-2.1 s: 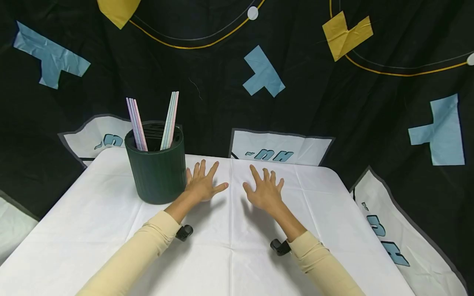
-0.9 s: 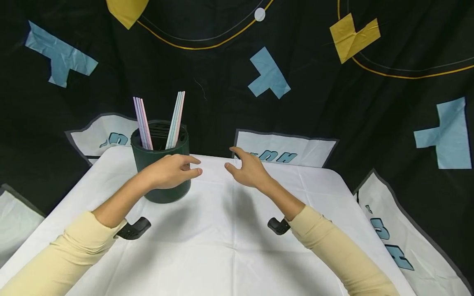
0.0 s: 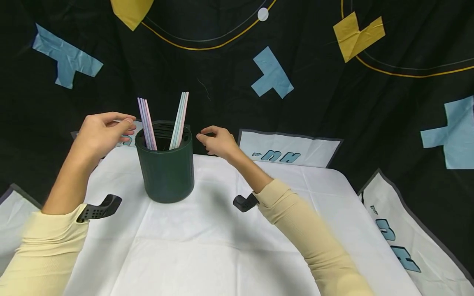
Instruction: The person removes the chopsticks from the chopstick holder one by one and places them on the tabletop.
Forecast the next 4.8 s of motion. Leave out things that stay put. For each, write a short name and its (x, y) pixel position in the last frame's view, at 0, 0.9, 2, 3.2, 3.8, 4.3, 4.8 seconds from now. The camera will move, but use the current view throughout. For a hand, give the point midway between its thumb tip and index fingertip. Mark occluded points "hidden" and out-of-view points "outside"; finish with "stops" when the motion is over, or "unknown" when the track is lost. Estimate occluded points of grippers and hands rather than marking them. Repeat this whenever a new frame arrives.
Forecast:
dark green chopstick holder: (166, 164) (166, 164) (169, 163) (217, 173) (234, 174) stops
left hand: (134, 118) (143, 130) (146, 132) (198, 143) (217, 145) (219, 143) (222, 143)
right hand: (201, 135) (189, 135) (191, 136) (240, 144) (259, 147) stops

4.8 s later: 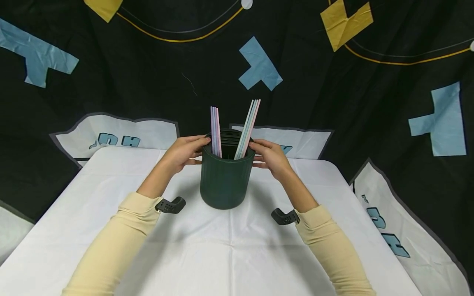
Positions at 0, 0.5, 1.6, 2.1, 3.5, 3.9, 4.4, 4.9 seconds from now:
pink chopstick: (248, 139) (248, 139) (248, 139) (248, 139) (258, 120) (274, 107) (289, 120) (296, 147)
right hand: (251, 143) (251, 143) (252, 135) (250, 139) (260, 117) (279, 102) (294, 112) (299, 139)

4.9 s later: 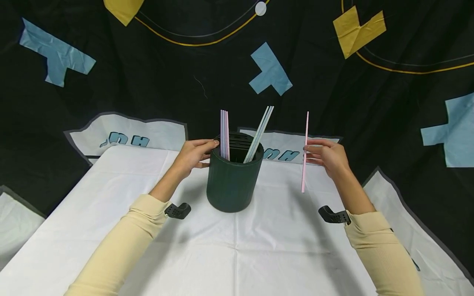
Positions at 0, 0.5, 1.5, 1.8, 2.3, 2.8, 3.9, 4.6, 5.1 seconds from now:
pink chopstick: (305, 152) (314, 174) (324, 195) (323, 198) (322, 200) stops
right hand: (308, 144) (315, 166) (324, 190) (324, 192) (323, 195) (324, 196) (306, 157) (280, 142) (263, 141)

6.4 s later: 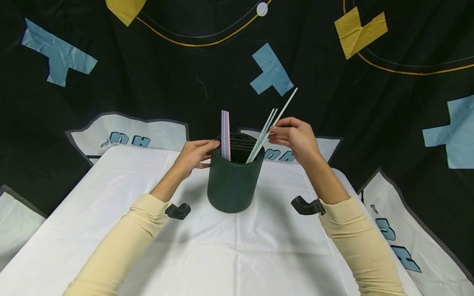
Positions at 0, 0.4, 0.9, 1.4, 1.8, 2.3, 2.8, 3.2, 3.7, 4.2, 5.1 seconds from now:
pale green chopstick: (273, 127) (288, 117) (301, 124) (309, 145) (316, 163) (321, 180) (322, 190) (321, 196) (320, 201) stops
right hand: (275, 126) (293, 113) (306, 118) (312, 138) (318, 155) (321, 172) (320, 184) (319, 189) (320, 194) stops

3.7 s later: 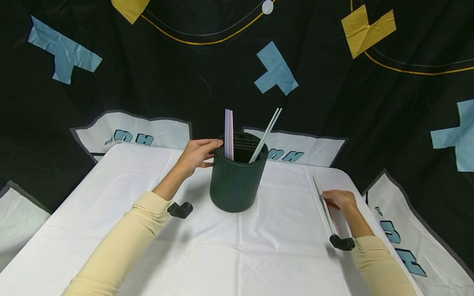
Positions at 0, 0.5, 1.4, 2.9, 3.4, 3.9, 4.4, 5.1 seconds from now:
light blue chopstick: (264, 141) (264, 141) (264, 141) (264, 141) (264, 141) (263, 141) (266, 138) (292, 120)
right hand: (324, 195) (325, 198) (325, 197) (287, 143) (270, 139) (266, 142) (268, 137) (299, 113)

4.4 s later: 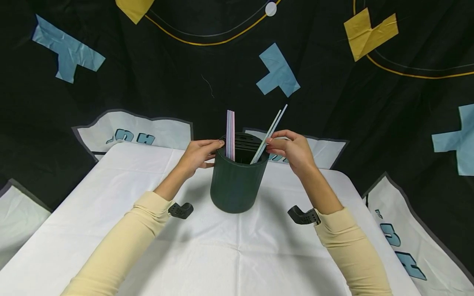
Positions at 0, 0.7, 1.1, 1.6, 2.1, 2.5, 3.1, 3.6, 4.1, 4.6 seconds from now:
light blue chopstick: (267, 139) (294, 122) (313, 117) (319, 143) (324, 166) (326, 181) (324, 197) (320, 202) stops
right hand: (270, 138) (301, 115) (320, 109) (324, 132) (327, 157) (328, 173) (323, 188) (319, 195) (320, 198) (320, 199)

